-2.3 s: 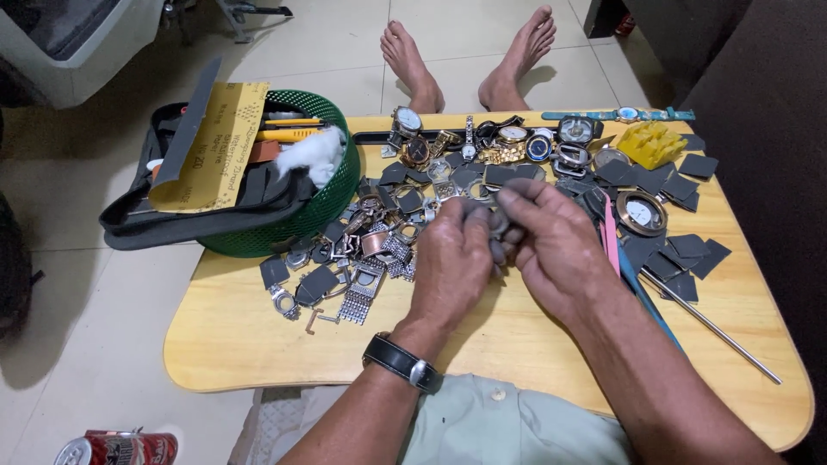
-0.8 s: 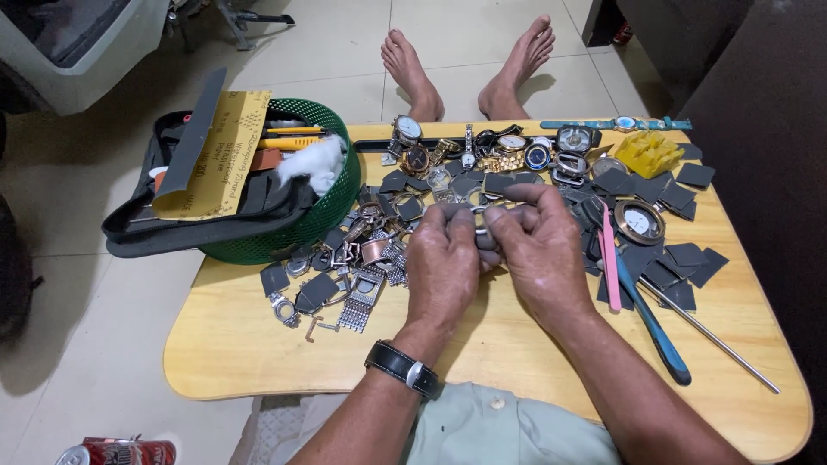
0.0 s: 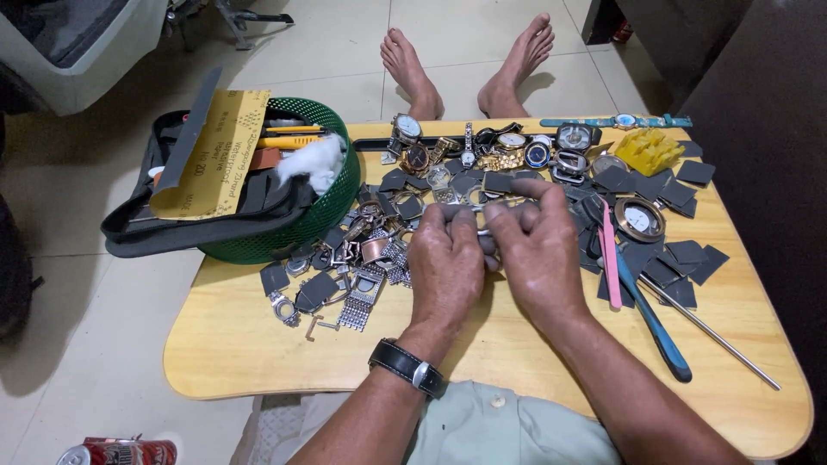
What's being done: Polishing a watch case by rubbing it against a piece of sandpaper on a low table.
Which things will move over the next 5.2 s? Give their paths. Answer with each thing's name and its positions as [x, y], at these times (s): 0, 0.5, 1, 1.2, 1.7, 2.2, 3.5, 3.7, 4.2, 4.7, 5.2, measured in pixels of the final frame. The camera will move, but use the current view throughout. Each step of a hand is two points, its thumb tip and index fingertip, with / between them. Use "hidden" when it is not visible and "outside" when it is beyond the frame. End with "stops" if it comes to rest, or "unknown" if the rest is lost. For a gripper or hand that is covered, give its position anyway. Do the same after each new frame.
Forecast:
silver ring-shaped watch case: [481, 230] [481, 229] [483, 229] [480, 229] [492, 228] [482, 230] [487, 235] [503, 236] [509, 234] [495, 228] [485, 226]
small dark gray sandpaper piece: [488, 242] [488, 242] [492, 242] [488, 241] [503, 208] [487, 234] [497, 227] [495, 207] [502, 211] [504, 211] [498, 222]
left hand: [465, 217]/[478, 216] [464, 219]/[475, 219] [465, 219]/[475, 221] [464, 218]/[475, 219] [470, 222]/[486, 222] [461, 219]/[472, 219] [468, 218]/[481, 219] [481, 224]/[496, 225] [486, 220]/[491, 216] [475, 216]/[478, 215] [468, 218]/[480, 216]
right hand: [499, 212]/[516, 186] [500, 209]/[510, 200] [500, 203]/[510, 192] [497, 215]/[509, 196] [510, 195]/[522, 185] [490, 220]/[496, 202] [497, 213]/[509, 199] [503, 197]/[512, 192] [506, 198]/[508, 194] [507, 202]/[519, 183] [502, 209]/[512, 191]

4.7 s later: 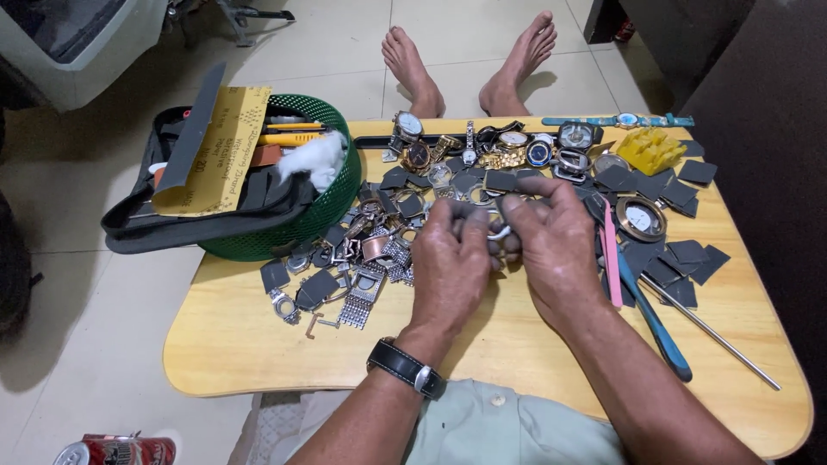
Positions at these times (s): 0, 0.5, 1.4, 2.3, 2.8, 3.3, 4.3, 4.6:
small dark gray sandpaper piece: [504, 209] [498, 220] [500, 222] [496, 222] [501, 208] [490, 226] [499, 217] [504, 206]
right hand: [506, 200]/[519, 181] [502, 207]/[511, 189] [501, 203]/[511, 182] [499, 204]/[507, 191] [508, 194]/[519, 182] [492, 210]/[503, 190] [501, 203]/[505, 192] [511, 194]/[522, 185]

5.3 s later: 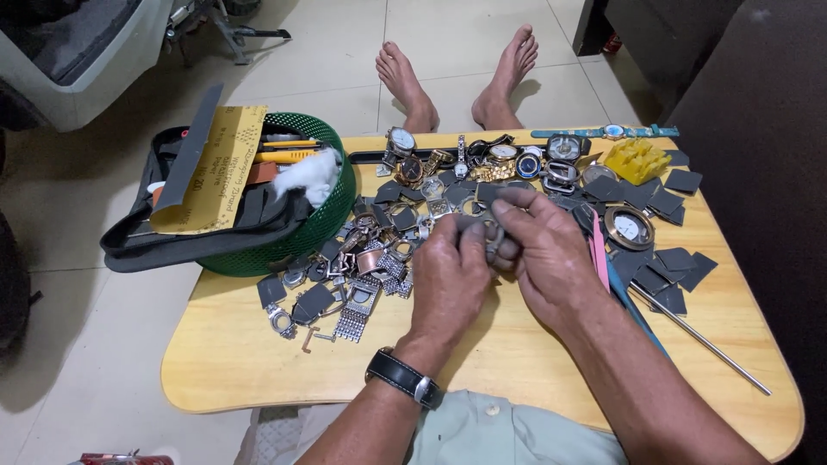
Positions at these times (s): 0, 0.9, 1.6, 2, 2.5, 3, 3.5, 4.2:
small dark gray sandpaper piece: [499, 221] [504, 216] [496, 223] [484, 239] [488, 235] [493, 229] [502, 216] [491, 225]
left hand: [471, 228]/[483, 229] [476, 228]/[492, 230] [469, 228]/[484, 219] [455, 225]/[467, 216] [463, 231]/[478, 219] [464, 230]/[479, 215] [479, 231]/[497, 218] [467, 225]/[477, 222]

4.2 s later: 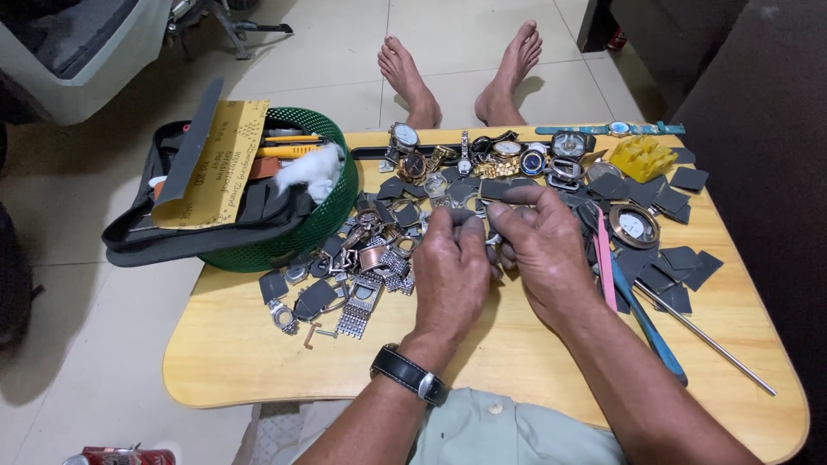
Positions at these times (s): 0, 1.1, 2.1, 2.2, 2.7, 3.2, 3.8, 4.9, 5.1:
silver ring-shaped watch case: [490, 234] [488, 230] [476, 224] [480, 231] [484, 229] [487, 235] [488, 237] [488, 237] [495, 234]
small dark gray sandpaper piece: [494, 223] [497, 220] [480, 241] [487, 236] [493, 226] [493, 218] [495, 226] [489, 227] [498, 217]
right hand: [495, 209]/[505, 195] [507, 206]/[512, 195] [484, 226]/[498, 202] [493, 216]/[506, 195] [501, 211]/[509, 195] [499, 209]/[508, 194] [493, 208]/[505, 196] [490, 213]/[502, 198] [502, 200]/[511, 190]

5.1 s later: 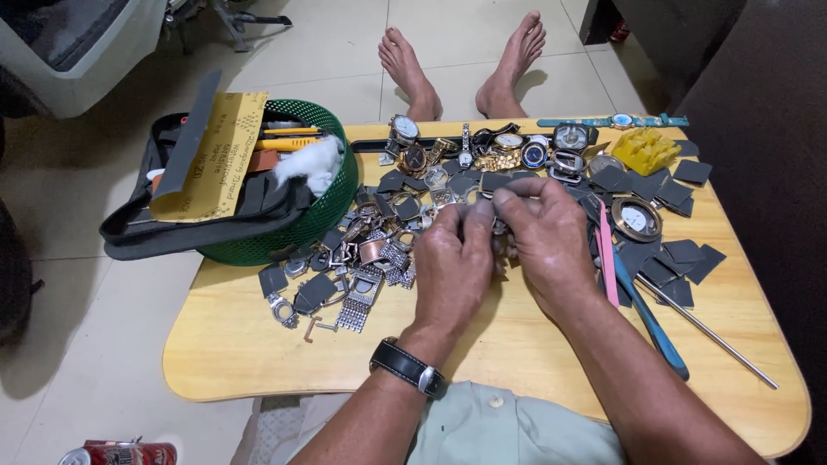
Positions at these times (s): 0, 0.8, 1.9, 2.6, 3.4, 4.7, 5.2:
silver ring-shaped watch case: [496, 227] [489, 230] [479, 217] [475, 220] [478, 223] [485, 230] [500, 232]
small dark gray sandpaper piece: [499, 211] [492, 220] [505, 213] [500, 227] [503, 227] [494, 230] [505, 211]
left hand: [476, 204]/[489, 224] [469, 211]/[485, 222] [461, 221]/[466, 207] [460, 222]/[466, 211] [463, 218]/[472, 208] [466, 216]/[470, 208] [483, 227]/[486, 216]
right hand: [503, 194]/[512, 184] [494, 207]/[505, 187] [512, 202]/[519, 188] [511, 221]/[512, 205] [511, 222]/[515, 206] [503, 216]/[509, 201] [519, 201]/[529, 185]

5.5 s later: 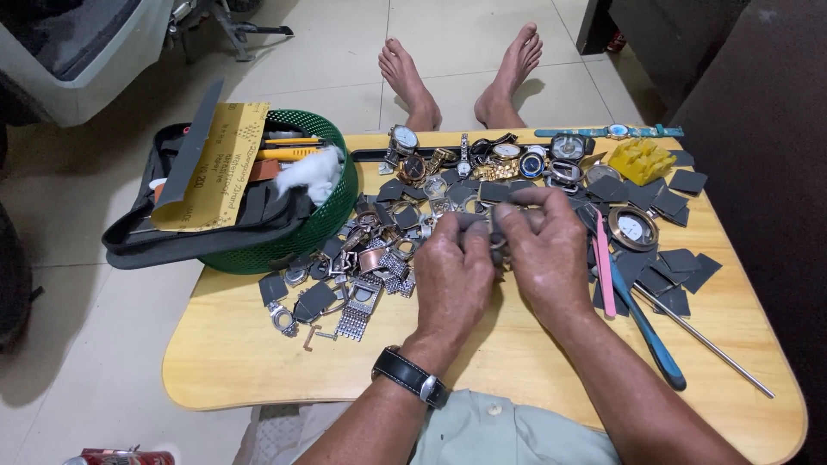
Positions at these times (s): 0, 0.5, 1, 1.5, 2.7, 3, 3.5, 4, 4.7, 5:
silver ring-shaped watch case: [495, 239] [492, 241] [482, 235] [476, 230] [481, 231] [482, 230] [484, 231] [496, 236] [484, 234] [486, 236]
small dark gray sandpaper piece: [498, 223] [496, 223] [487, 232] [483, 244] [490, 245] [490, 245] [490, 244] [500, 225] [487, 245] [490, 247]
left hand: [474, 230]/[485, 226] [471, 230]/[483, 222] [463, 226]/[476, 219] [455, 223]/[466, 216] [463, 233]/[478, 214] [463, 232]/[475, 213] [465, 229]/[480, 215] [472, 229]/[484, 230] [463, 223]/[474, 227] [464, 224]/[481, 230]
right hand: [506, 211]/[515, 193] [502, 210]/[512, 193] [491, 221]/[503, 195] [486, 233]/[499, 200] [493, 237]/[503, 200] [494, 234]/[502, 201] [495, 231]/[505, 201] [506, 212]/[518, 195] [490, 235]/[506, 201] [495, 235]/[505, 202]

